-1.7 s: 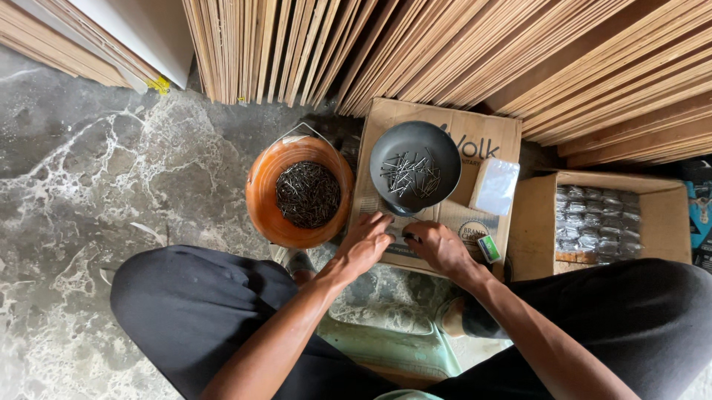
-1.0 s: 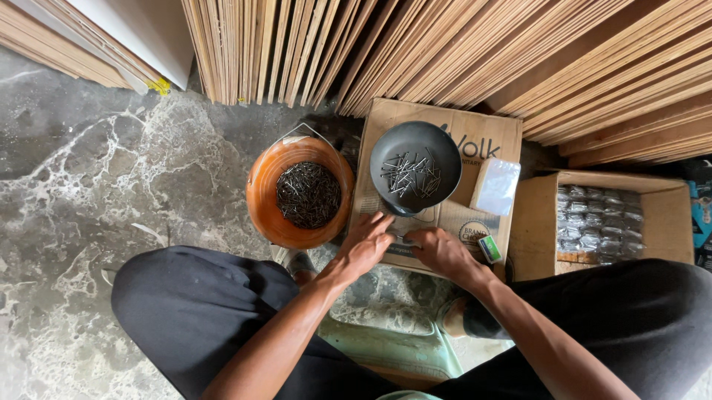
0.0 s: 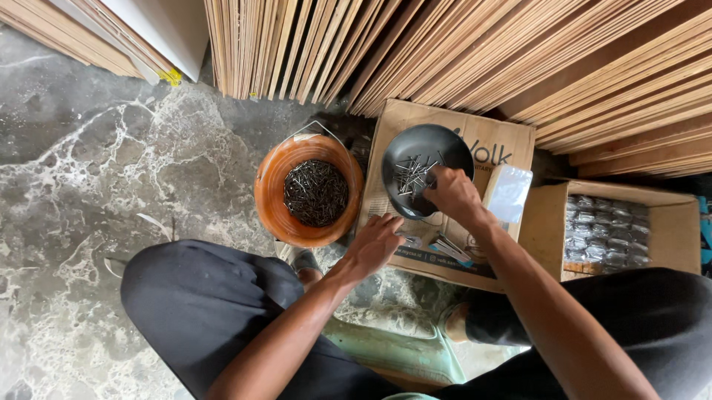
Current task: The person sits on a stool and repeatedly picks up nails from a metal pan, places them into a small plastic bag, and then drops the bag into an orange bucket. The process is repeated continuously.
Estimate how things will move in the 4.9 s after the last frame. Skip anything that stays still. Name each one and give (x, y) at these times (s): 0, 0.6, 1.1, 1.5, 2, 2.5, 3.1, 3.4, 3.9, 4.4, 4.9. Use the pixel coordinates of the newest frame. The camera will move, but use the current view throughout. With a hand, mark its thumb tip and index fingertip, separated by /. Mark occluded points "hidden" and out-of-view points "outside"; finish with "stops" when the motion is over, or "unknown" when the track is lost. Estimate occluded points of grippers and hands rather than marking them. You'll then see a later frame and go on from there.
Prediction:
pinch of dark nails: (431, 178) (424, 239) (416, 241) hidden hidden hidden hidden hidden hidden hidden hidden
pinch of dark nails: hidden hidden hidden hidden hidden (429, 183) (444, 181) (435, 229) (419, 236) hidden hidden
left hand: (389, 235)/(393, 244) (398, 242)/(393, 246) stops
right hand: (421, 192)/(431, 186) (418, 247)/(421, 237) (414, 248)/(416, 238) (415, 249)/(413, 236) (418, 251)/(414, 241) (424, 196)/(432, 199) (434, 194)/(443, 189) (427, 236)/(429, 226) (418, 242)/(413, 231) (424, 250)/(418, 239) (421, 221)/(419, 210)

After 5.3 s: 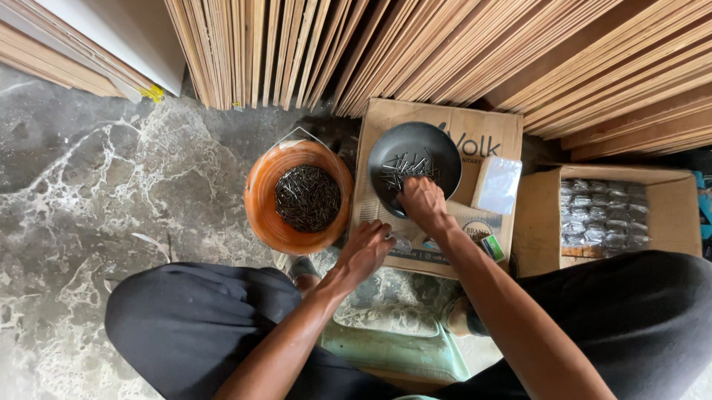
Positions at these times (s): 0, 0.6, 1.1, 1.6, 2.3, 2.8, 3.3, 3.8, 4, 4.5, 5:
pinch of dark nails: (408, 181) (424, 186) (417, 234) (407, 245) hidden hidden hidden hidden hidden hidden hidden
left hand: (392, 248)/(393, 244) (382, 243)/(383, 252) (385, 249)/(385, 251) (377, 247)/(382, 248) (379, 250)/(383, 252) (380, 248)/(384, 252) stops
right hand: (394, 197)/(406, 196) (417, 193)/(424, 192) (411, 238)/(408, 233) (406, 250)/(405, 245) (406, 256)/(405, 252) (416, 258)/(410, 253) (411, 194)/(405, 187) (421, 193)/(420, 185) (411, 212)/(411, 207) (405, 247)/(403, 241) (407, 248)/(404, 238)

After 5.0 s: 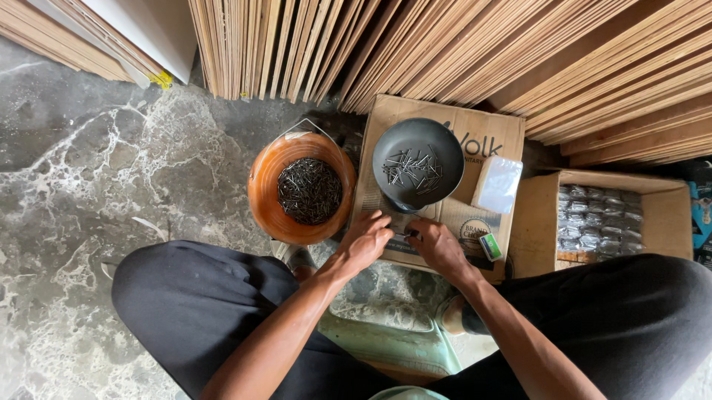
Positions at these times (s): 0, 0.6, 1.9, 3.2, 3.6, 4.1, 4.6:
right hand: (408, 239)/(406, 229) (409, 239)/(407, 229) (430, 185)/(428, 171) (409, 240)/(405, 232) (409, 248)/(406, 240) (416, 184)/(419, 173) (415, 182)/(417, 173)

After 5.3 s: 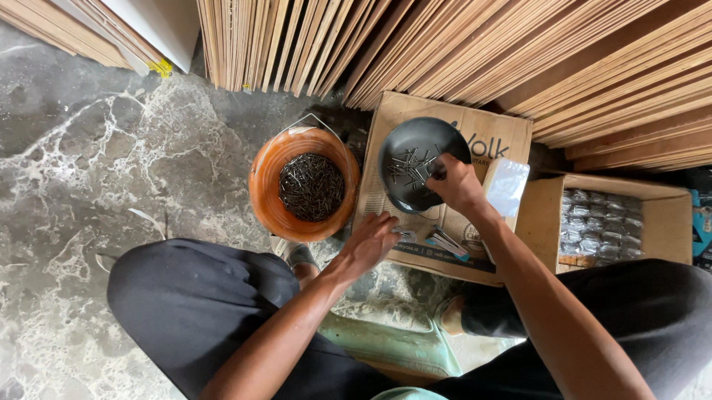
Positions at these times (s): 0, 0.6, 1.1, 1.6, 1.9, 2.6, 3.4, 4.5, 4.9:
right hand: (427, 181)/(433, 171) (413, 239)/(407, 230) (414, 241)/(409, 231) (418, 247)/(413, 237) (427, 206)/(426, 199) (413, 190)/(422, 183) (415, 233)/(412, 230) (417, 247)/(408, 234) (422, 194)/(427, 189)

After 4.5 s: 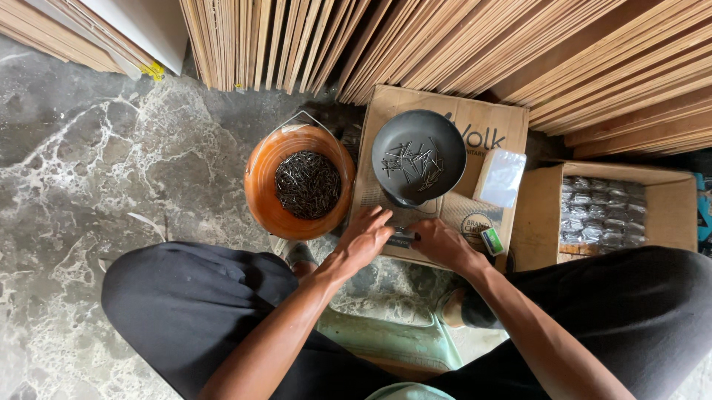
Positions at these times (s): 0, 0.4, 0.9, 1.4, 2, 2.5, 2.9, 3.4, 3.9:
left hand: (386, 234)/(385, 237) (387, 232)/(387, 236) (385, 227)/(382, 235) (389, 229)/(392, 221) (383, 231)/(385, 237) stops
right hand: (413, 243)/(404, 229) (417, 188)/(423, 183) (403, 185)/(413, 180) (426, 198)/(423, 188) (405, 235)/(401, 229) (405, 234)/(401, 227) (406, 221)/(403, 217) (398, 183)/(411, 184) (398, 169)/(407, 169)

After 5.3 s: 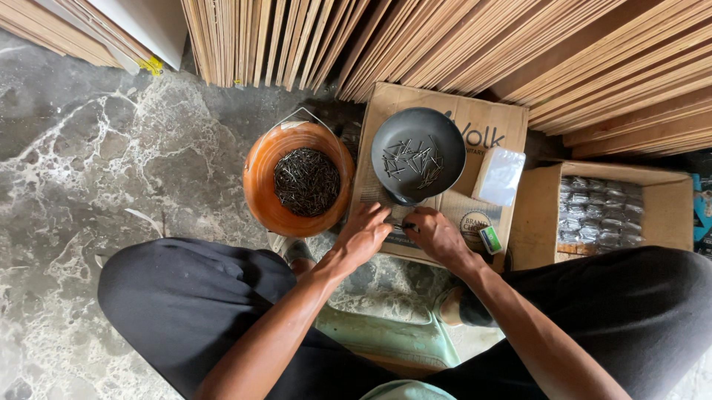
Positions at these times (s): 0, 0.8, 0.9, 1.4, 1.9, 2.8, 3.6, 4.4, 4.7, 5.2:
left hand: (382, 231)/(382, 233) (389, 228)/(391, 215) (387, 227)/(384, 232) (379, 225)/(379, 230) (385, 231)/(389, 225) (380, 233)/(382, 234) (381, 226)/(382, 230) (380, 228)/(381, 233) (387, 231)/(387, 222) (383, 231)/(385, 218)
right hand: (404, 232)/(405, 226) (410, 182)/(409, 172) (404, 179)/(404, 169) (395, 181)/(404, 176) (405, 229)/(414, 211) (403, 234)/(405, 227) (402, 180)/(403, 174) (392, 180)/(404, 175) (416, 186)/(423, 179) (405, 230)/(401, 226)

